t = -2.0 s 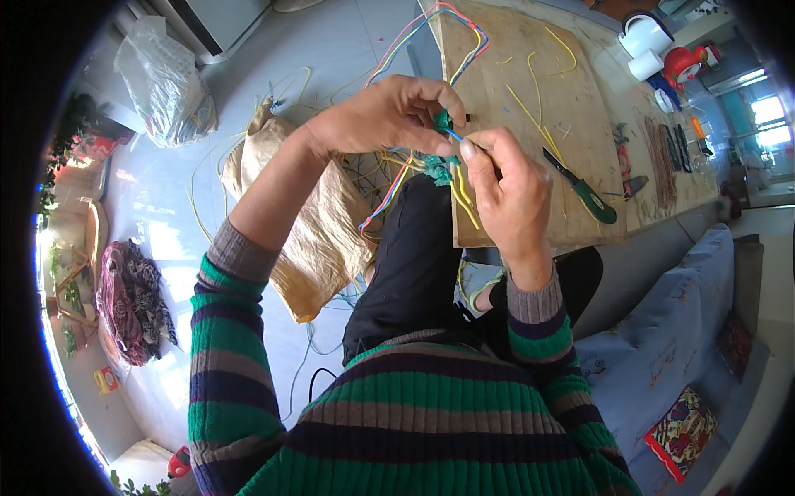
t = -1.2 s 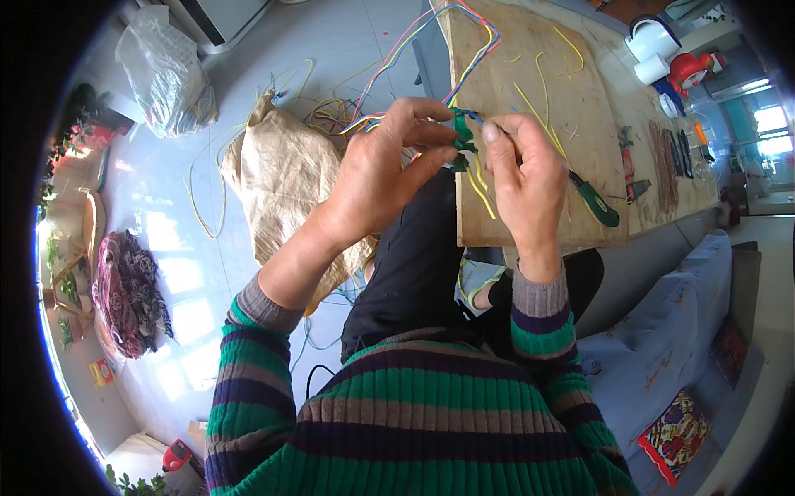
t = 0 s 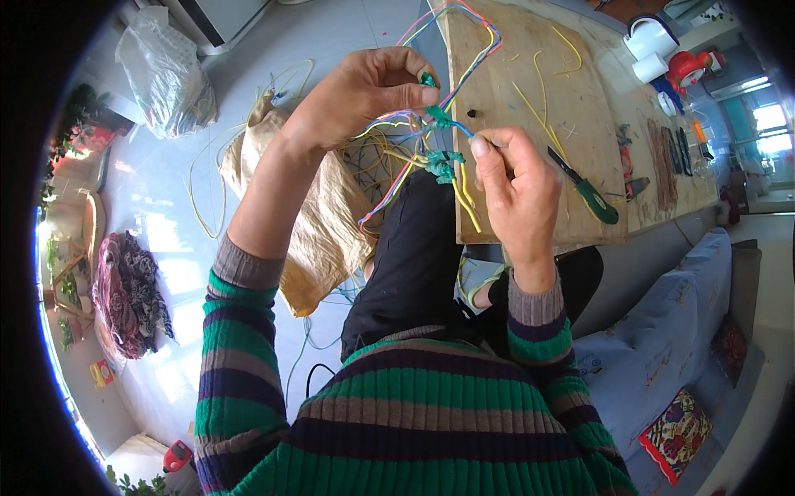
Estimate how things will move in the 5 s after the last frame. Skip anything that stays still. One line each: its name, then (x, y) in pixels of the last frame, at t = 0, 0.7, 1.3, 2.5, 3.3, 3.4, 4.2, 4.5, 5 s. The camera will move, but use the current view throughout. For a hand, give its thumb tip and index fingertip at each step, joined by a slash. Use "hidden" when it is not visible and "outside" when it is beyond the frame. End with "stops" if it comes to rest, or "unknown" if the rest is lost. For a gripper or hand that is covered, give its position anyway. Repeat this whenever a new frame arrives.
bundle of multicolored wires: (442, 109) (437, 115) (447, 112) (441, 119) (440, 124) (441, 125) (428, 165) (437, 138) (452, 127)
strip of green tape: (432, 102) (444, 142) (437, 126) (444, 141) (450, 133) (450, 133) (470, 143) (468, 128) (409, 151)
left hand: (435, 101)/(433, 91) (435, 165)/(431, 126) (437, 139)/(454, 101) (434, 151)/(435, 114) (448, 142)/(455, 95) (448, 139)/(459, 84) (454, 157)/(473, 144) (455, 109)/(469, 105) (397, 126)/(397, 107)
right hand: (478, 140)/(483, 145) (480, 134)/(483, 140) (471, 152)/(475, 153) (490, 140)/(495, 145) (488, 149)/(491, 155) (489, 151)/(492, 156) (499, 162)/(503, 166) (510, 155)/(511, 160) (521, 130)/(518, 137)

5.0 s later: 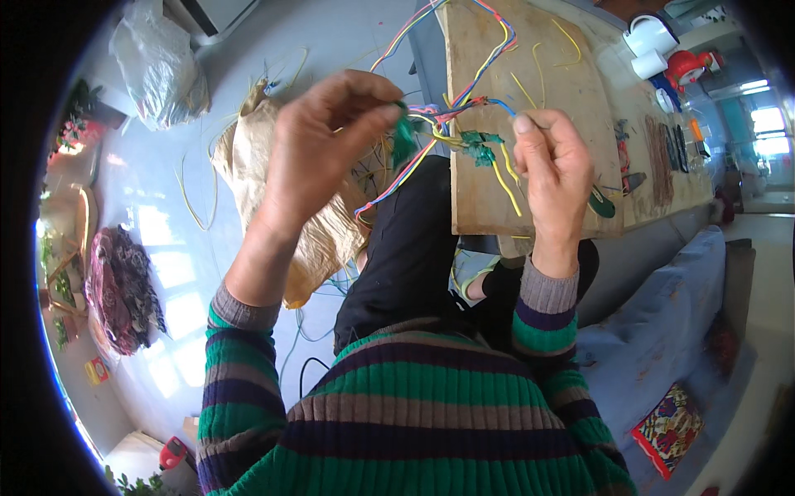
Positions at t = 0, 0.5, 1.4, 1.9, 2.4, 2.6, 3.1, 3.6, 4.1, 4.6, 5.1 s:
bundle of multicolored wires: (447, 114) (463, 139) (459, 132) (428, 119) (421, 117) (422, 118) (419, 112) (430, 119) (438, 116) (431, 109) (433, 126)
strip of green tape: (402, 139) (609, 131) hidden hidden hidden hidden hidden hidden hidden hidden hidden
left hand: (390, 112)/(391, 94) (624, 108)/(621, 96) (505, 73)/(505, 66) (410, 143)/(410, 123) (411, 137)/(411, 136) (413, 138)/(412, 140) (363, 96)/(375, 101) (349, 116)/(359, 122) (404, 185)/(398, 192) (450, 149)/(450, 127) (453, 203)/(459, 180)
right hand: (518, 117)/(514, 125) (468, 171)/(475, 171) (467, 172)/(470, 168) (484, 143)/(483, 153) (482, 137)/(475, 135) (472, 162)/(478, 129) (497, 165)/(498, 142) (512, 169)/(502, 158) (540, 141)/(531, 136) (510, 157)/(503, 150) (525, 132)/(520, 123)

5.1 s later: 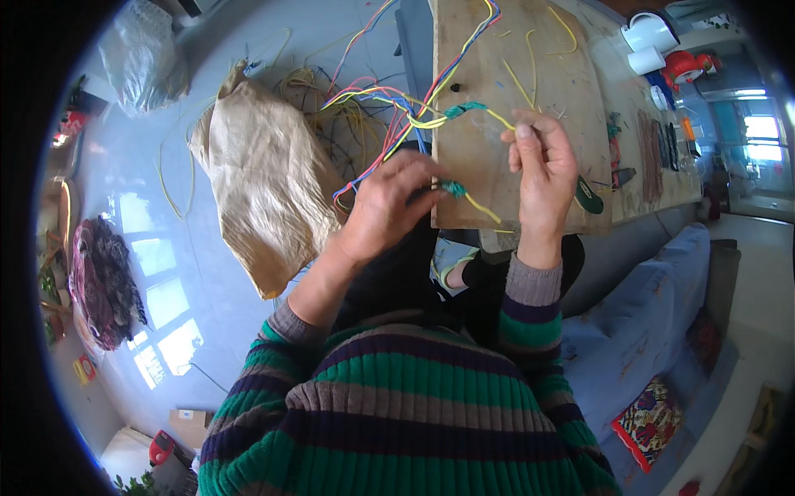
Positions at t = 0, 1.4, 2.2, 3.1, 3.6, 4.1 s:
small scrap of green tape: (452, 188) (444, 165) (448, 159) (455, 149) (453, 158) (447, 158)
left hand: (436, 195)/(444, 172) (447, 190)/(447, 179) (440, 167)/(446, 141) (439, 148)/(431, 138) (450, 188)/(452, 175) (432, 167)/(433, 131)
right hand: (520, 125)/(515, 115) (469, 175)/(469, 163) (468, 178)/(468, 167) (478, 175)/(478, 166) (481, 169)/(480, 158) (475, 175)/(474, 164)

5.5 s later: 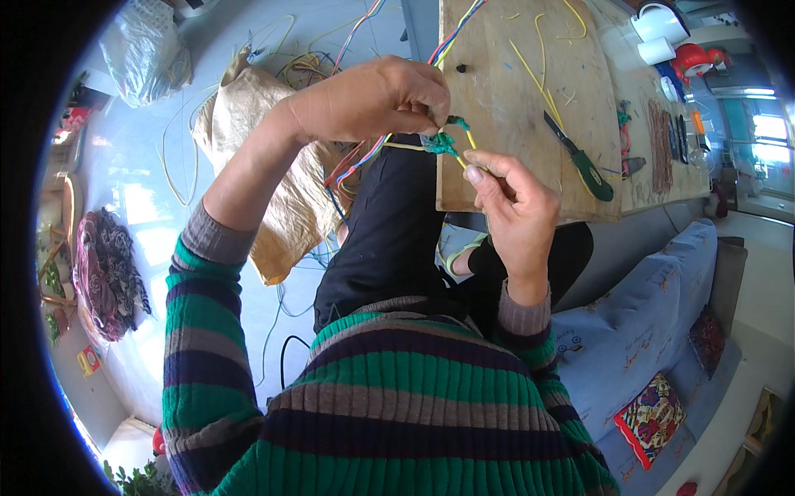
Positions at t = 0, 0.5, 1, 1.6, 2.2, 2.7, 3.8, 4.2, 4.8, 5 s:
bundle of multicolored wires: (432, 62) (432, 67) (440, 57) (427, 88) (416, 54) (435, 53) (433, 101) (411, 89) (386, 81) (384, 83)
small scrap of green tape: (440, 141) (438, 148) (445, 134) (426, 178) (618, 67) (652, 111) hidden hidden hidden hidden
left hand: (430, 132)/(432, 122) (424, 137)/(448, 134) (433, 133)/(436, 124) (409, 183)/(418, 172) (620, 54)/(614, 65) (647, 120)/(639, 104) (476, 70)/(472, 65) (420, 133)/(420, 108) (394, 116)/(386, 100) (398, 120)/(389, 100)
right hand: (473, 172)/(471, 158) (466, 178)/(468, 157) (470, 170)/(476, 162) (496, 140)/(502, 133) (464, 152)/(469, 138) (439, 164)/(444, 153) (462, 148)/(466, 125) (452, 141)/(447, 119) (465, 121)/(466, 97) (415, 129)/(423, 99)

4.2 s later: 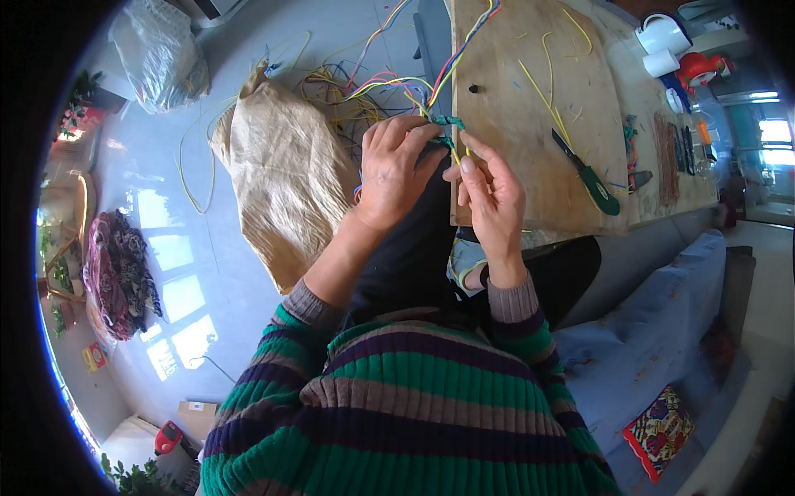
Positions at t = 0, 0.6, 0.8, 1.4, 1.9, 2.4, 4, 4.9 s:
bundle of multicolored wires: (426, 109) (404, 102) (402, 104) (403, 102) (404, 102) (409, 104) (420, 114) (431, 94)
left hand: (435, 151)/(435, 127) (412, 135)/(404, 120) (415, 139)/(407, 120) (406, 128)/(388, 108) (403, 129)/(388, 111) (414, 134)/(405, 116) (442, 159)/(441, 157) (451, 131)/(439, 126)
right hand: (465, 159)/(460, 138) (476, 141)/(478, 118) (431, 148)/(438, 120) (438, 130)/(432, 103) (430, 129)/(431, 106) (442, 132)/(453, 120) (463, 152)/(455, 130) (475, 147)/(485, 132)

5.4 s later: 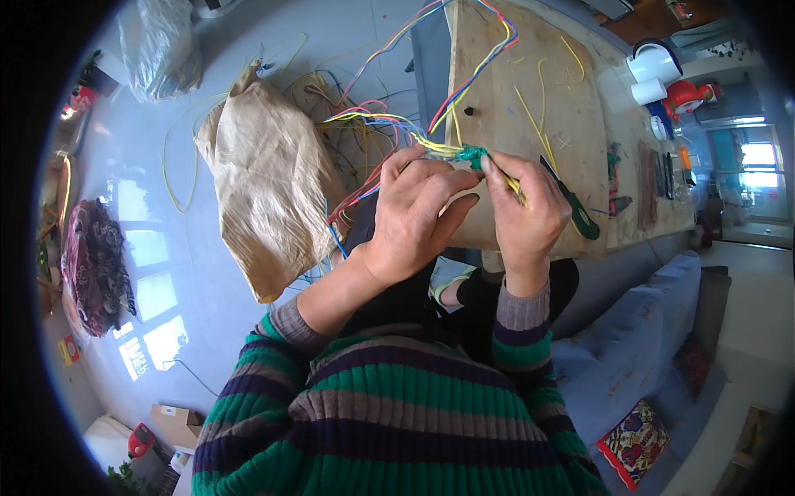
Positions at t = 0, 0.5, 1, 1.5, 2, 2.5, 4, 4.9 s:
bundle of multicolored wires: (427, 134) (424, 133) (427, 129) (430, 123) (430, 125) (438, 116) (431, 137) (432, 127)
left hand: (458, 194)/(465, 179) (453, 173)/(453, 147) (447, 181)/(449, 161) (454, 173)/(452, 152) (457, 175)/(470, 156) (454, 181)/(454, 173) (459, 194)/(439, 163) (450, 179)/(469, 160)
right hand: (483, 163)/(495, 157) (477, 164)/(489, 157) (478, 166)/(489, 157) (472, 175)/(484, 168) (467, 183)/(481, 174) (467, 190)/(479, 184) (475, 187)/(486, 176) (461, 193)/(471, 188)

